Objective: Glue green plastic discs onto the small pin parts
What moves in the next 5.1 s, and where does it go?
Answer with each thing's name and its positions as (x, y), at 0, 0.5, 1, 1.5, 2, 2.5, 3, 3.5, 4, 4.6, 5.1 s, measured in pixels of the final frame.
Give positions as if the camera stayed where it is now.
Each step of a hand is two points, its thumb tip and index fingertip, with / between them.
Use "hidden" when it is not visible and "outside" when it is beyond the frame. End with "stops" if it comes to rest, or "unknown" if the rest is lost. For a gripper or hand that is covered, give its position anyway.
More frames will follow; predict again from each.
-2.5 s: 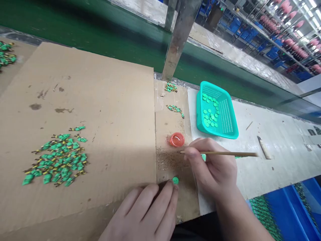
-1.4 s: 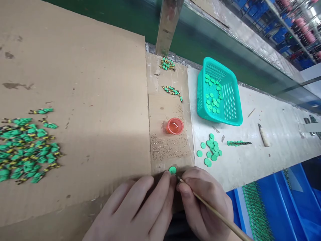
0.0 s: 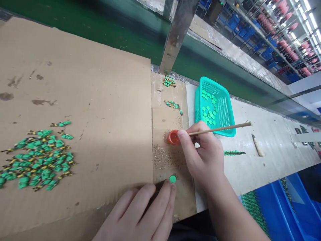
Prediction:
thin wooden glue applicator stick: (216, 130) (255, 173) (224, 153) (249, 216) (240, 213) (239, 214) (240, 203) (211, 239) (192, 203) (208, 210) outside
left hand: (167, 207)/(172, 193) (166, 207)/(172, 192) (164, 208)/(173, 192) (164, 213)/(172, 194) (166, 213)/(174, 192) (166, 215)/(173, 194) (166, 215)/(174, 195) (170, 209)/(178, 196) (123, 221)/(135, 195) outside unknown
right hand: (182, 131)/(185, 145) (195, 152)/(197, 165) (190, 146)/(191, 159) (195, 182)/(196, 189) (187, 186)/(187, 197) (185, 186)/(186, 197) (190, 188)/(190, 195) (192, 192)/(182, 193) (181, 198)/(181, 199) (196, 201)/(193, 199) unknown

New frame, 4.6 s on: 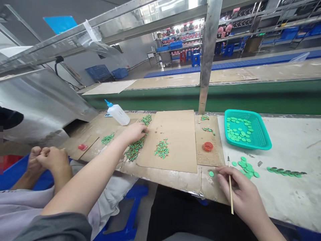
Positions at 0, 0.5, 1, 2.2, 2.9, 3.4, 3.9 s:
thin wooden glue applicator stick: (230, 185) (224, 197) (243, 214) (245, 163) (238, 165) (221, 157) (214, 156)
small green and gold pin part: hidden (182, 163) (213, 199) (212, 167) (214, 168) stops
left hand: (150, 134)/(146, 133) (175, 160)/(175, 162) (211, 195)/(214, 197) (209, 168)/(211, 168) (211, 170)/(213, 170) stops
right hand: (219, 175)/(219, 177) (205, 179)/(201, 182) (217, 196)/(212, 206) (239, 167)/(241, 158) (235, 169)/(232, 171) (220, 163)/(219, 169) (218, 163)/(214, 167)

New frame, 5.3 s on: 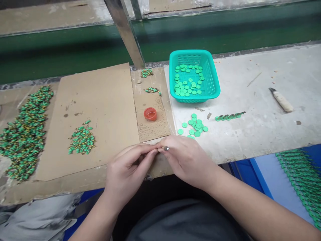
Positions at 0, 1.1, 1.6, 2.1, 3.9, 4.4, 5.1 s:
thin wooden glue applicator stick: (164, 149) (185, 146) (234, 176) (285, 194) hidden (230, 128) (152, 98)
green plastic disc: hidden (127, 230) hidden hidden hidden hidden (231, 121)
small green and gold pin part: hidden (122, 212) hidden hidden hidden hidden (236, 119)
left hand: (153, 150)/(158, 150) (113, 219)/(126, 200) (208, 135)/(202, 136) (249, 112)/(249, 115) unknown
right hand: (163, 149)/(159, 156) (179, 152)/(176, 157) (226, 178)/(220, 178) (277, 199)/(270, 199) unknown

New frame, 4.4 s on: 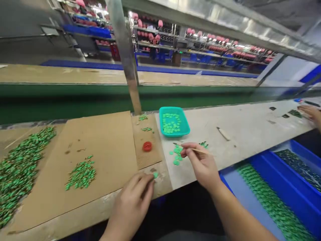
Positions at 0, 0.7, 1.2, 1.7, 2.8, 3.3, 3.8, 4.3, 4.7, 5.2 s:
thin wooden glue applicator stick: (195, 149) (156, 137) (154, 137) (164, 132) (180, 173) (180, 178) (180, 178) (181, 178) (175, 148) (158, 134)
left hand: (150, 184)/(153, 180) (150, 192)/(157, 186) (151, 195)/(157, 190) (151, 196)/(156, 192) (155, 194)/(158, 182) (157, 196)/(158, 182) (157, 194)/(158, 182) stops
right hand: (186, 149)/(180, 148) (147, 138)/(151, 146) (145, 139)/(150, 147) (156, 134)/(159, 141) (163, 177)/(161, 177) (163, 179)/(160, 180) (163, 179)/(160, 180) (163, 179)/(161, 181) (161, 152)/(161, 153) (146, 140)/(151, 146)

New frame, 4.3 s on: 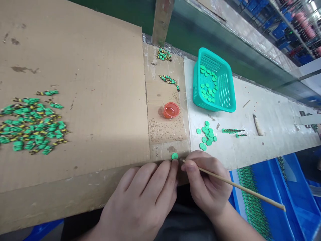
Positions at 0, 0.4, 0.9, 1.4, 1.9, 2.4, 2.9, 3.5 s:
thin wooden glue applicator stick: (233, 184) (254, 136) (203, 92) (213, 91) (210, 100) (237, 184) (231, 183) (226, 177)
right hand: (186, 165)/(188, 171) (203, 129)/(205, 131) (176, 95)/(182, 111) (185, 94)/(189, 110) (188, 101)/(193, 114) (193, 161)/(192, 170) (189, 162)/(188, 171) (184, 159)/(187, 168)

